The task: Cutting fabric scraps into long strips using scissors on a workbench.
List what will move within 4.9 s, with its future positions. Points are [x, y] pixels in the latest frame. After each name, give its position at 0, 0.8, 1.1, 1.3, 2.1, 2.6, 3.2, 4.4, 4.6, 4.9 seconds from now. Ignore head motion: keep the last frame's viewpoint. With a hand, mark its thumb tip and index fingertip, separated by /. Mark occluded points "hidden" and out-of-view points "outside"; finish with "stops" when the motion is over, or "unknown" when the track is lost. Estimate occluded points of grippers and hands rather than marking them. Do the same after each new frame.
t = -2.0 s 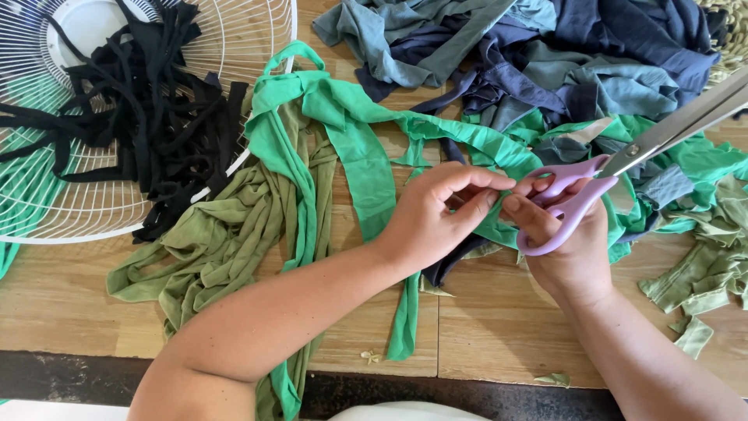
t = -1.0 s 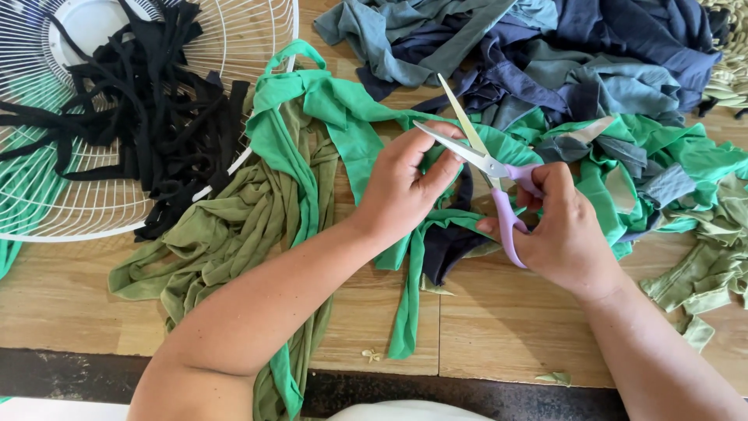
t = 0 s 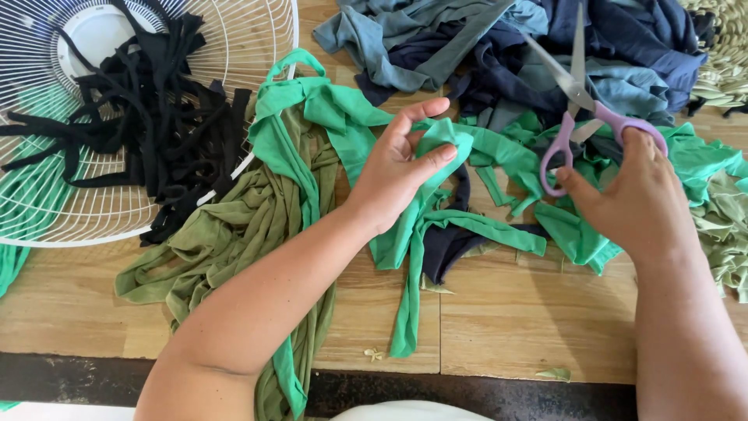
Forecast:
purple-handled scissors: [584, 105] [555, 126] stops
long green fabric strip: [409, 216] [402, 225] [364, 185] [361, 188] [390, 210] [396, 214] [371, 188] [368, 181] stops
wide green fabric strip: hidden hidden hidden hidden [504, 158] [504, 158] [498, 204] [497, 201] [495, 207] [491, 213]
left hand: [455, 158]/[448, 105] [438, 141]/[419, 83] [430, 146]/[430, 134] [458, 188]/[454, 173] [383, 94]/[415, 86] [415, 102]/[412, 101] [461, 157]/[472, 152] [472, 173]/[466, 165] [472, 174]/[465, 163] [465, 168]/[473, 149]
right hand: [565, 171]/[622, 140] [473, 120]/[471, 120] [426, 94]/[419, 92] [373, 97]/[370, 78] [495, 214]/[475, 210] [441, 193]/[442, 181] [502, 158]/[503, 144] [501, 159]/[506, 147] [493, 166]/[503, 153] [483, 171]/[494, 146]

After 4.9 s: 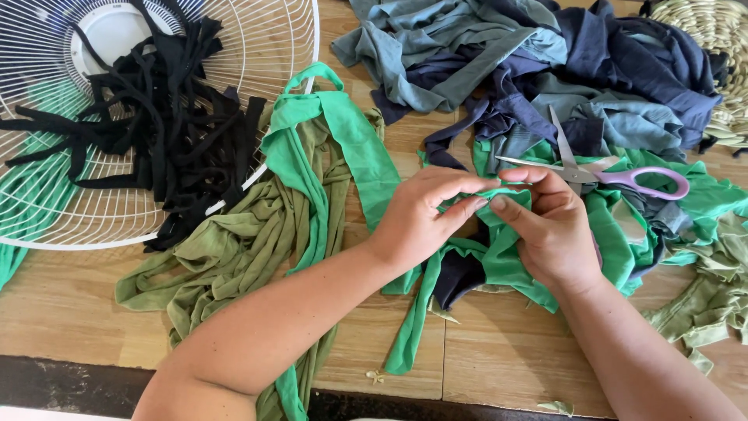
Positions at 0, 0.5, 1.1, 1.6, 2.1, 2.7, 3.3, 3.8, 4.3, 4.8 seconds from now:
long green fabric strip: [380, 205] [382, 200] [382, 197] [383, 198] [389, 206] [382, 200] [384, 203] [401, 262] [397, 239] [440, 257]
wide green fabric strip: [505, 246] [503, 251] [502, 253] [506, 254] [512, 256] [500, 247] [499, 249] [500, 250] [508, 260] [511, 266]
left hand: [481, 198]/[490, 181] [470, 191]/[475, 177] [476, 187]/[481, 173] [484, 200]/[490, 192] [489, 225]/[496, 220] [486, 195]/[482, 187] [497, 208]/[484, 187] [440, 161]/[436, 156] [396, 160]/[376, 154] [468, 199]/[471, 196]
right hand: [497, 199]/[508, 176] [482, 212]/[499, 185] [482, 209]/[492, 205] [499, 196]/[502, 197] [587, 157]/[580, 161] [496, 194]/[502, 192] [499, 193]/[504, 188] [548, 168]/[527, 176] [515, 178]/[510, 182] [524, 176]/[508, 182]

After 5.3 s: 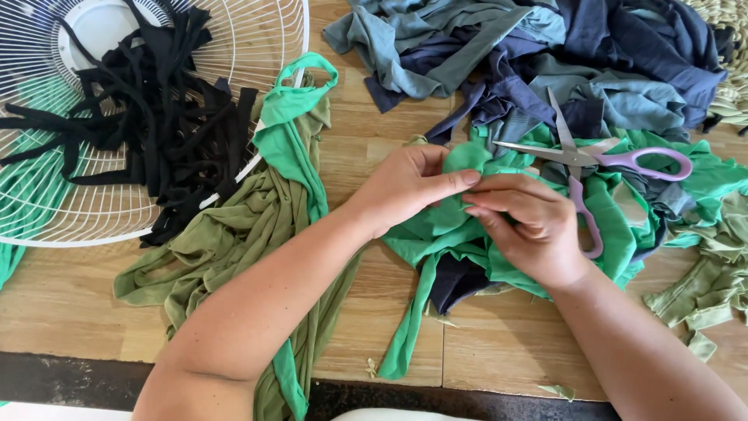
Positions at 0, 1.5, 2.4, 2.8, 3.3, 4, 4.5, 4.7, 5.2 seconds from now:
long green fabric strip: [438, 222] [448, 218] [451, 228] [446, 227] [453, 227] [452, 234] [450, 232] [452, 226] [452, 225]
left hand: [474, 181]/[466, 181] [472, 169]/[480, 160] [489, 193]/[486, 170] [473, 188]/[469, 174] [478, 200]/[472, 173] [475, 207]/[472, 179] [468, 193]/[467, 179] [473, 194]/[471, 174] [462, 185]/[468, 174]
right hand: [466, 206]/[469, 200] [493, 186]/[497, 177] [500, 174]/[493, 168] [488, 183]/[486, 177] [495, 181]/[493, 170] [473, 202]/[477, 196] [481, 187]/[484, 174] [485, 191]/[490, 181] [476, 202]/[475, 200]

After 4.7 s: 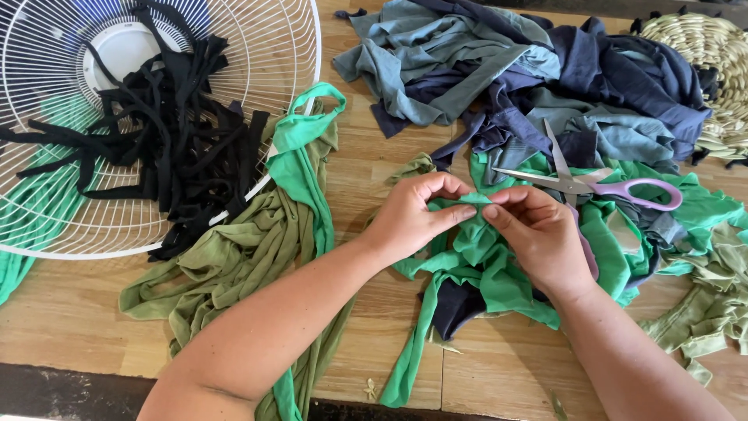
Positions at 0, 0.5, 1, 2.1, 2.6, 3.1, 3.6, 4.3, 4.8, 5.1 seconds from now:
long green fabric strip: [453, 246] [454, 245] [459, 240] [515, 186] [518, 197] [478, 208] [465, 211] [459, 237] [488, 205] [500, 160]
wide green fabric strip: [499, 278] [500, 280] [503, 279] [504, 269] [510, 266] [504, 282] [504, 287] [488, 286] [482, 283] [475, 247]
left hand: [475, 216]/[472, 197] [464, 207]/[470, 197] [469, 209]/[470, 203] [460, 205]/[461, 193] [466, 206]/[473, 203] [461, 188]/[463, 188] [459, 181]/[467, 179] [471, 202]/[474, 194] [483, 204]/[492, 192] [453, 176]/[455, 163]
right hand: [486, 212]/[491, 203] [478, 223]/[477, 222] [485, 217]/[492, 210] [639, 163]/[631, 168] [616, 155]/[612, 163] [490, 200]/[493, 151] [484, 223]/[476, 187] [475, 222]/[479, 203] [507, 199]/[506, 196] [578, 167]/[580, 152]

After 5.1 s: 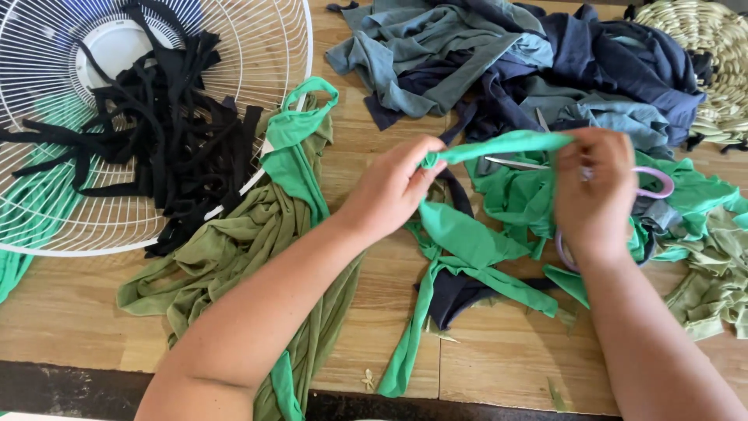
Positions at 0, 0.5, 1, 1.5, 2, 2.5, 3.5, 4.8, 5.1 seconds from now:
long green fabric strip: [491, 147] [474, 181] [465, 154] [476, 198] [466, 169] [495, 178] [417, 225] [506, 222] [520, 218]
left hand: [443, 166]/[445, 152] [436, 191]/[438, 192] [430, 159]/[433, 160] [463, 184]/[447, 218] [415, 145]/[417, 112] [467, 189]/[471, 192] [422, 132]/[431, 126] [456, 251]/[442, 285] [477, 265]/[471, 285]
right hand: [569, 152]/[571, 137] [540, 175]/[529, 192] [510, 174]/[507, 152] [493, 198]/[481, 192] [516, 166]/[508, 184] [539, 143]/[523, 170] [438, 249]/[465, 282] [642, 114]/[637, 158] [640, 105]/[630, 122]

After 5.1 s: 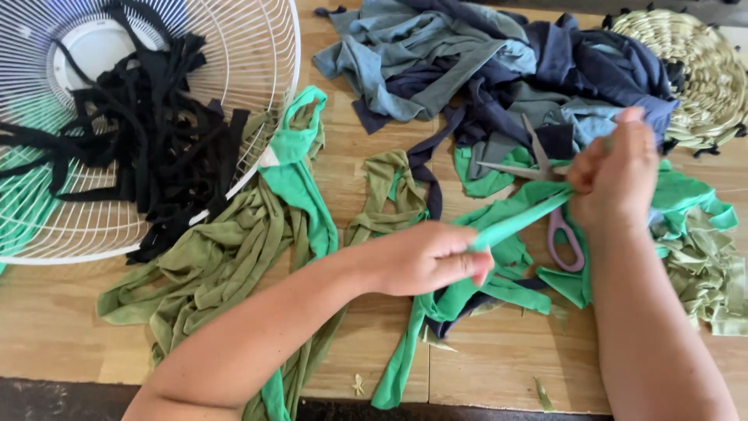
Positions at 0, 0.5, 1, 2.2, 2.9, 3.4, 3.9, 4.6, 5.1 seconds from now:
long green fabric strip: [520, 220] [509, 198] [554, 223] [548, 189] [536, 192] [454, 228] [505, 187] [496, 145] [510, 154]
left hand: [481, 264]/[474, 283] [489, 227]/[484, 230] [504, 284]/[474, 305] [476, 214]/[464, 240] [516, 245]/[506, 228] [475, 186]/[484, 216] [448, 170]/[440, 201] [390, 113]/[395, 152] [435, 199]/[421, 174]
right hand: [635, 114]/[625, 129] [564, 197]/[571, 172] [669, 112]/[697, 122] [689, 131]/[678, 161] [583, 171]/[613, 121] [496, 217]/[480, 146] [657, 127]/[626, 167] [598, 168]/[606, 191] [605, 155]/[614, 139]

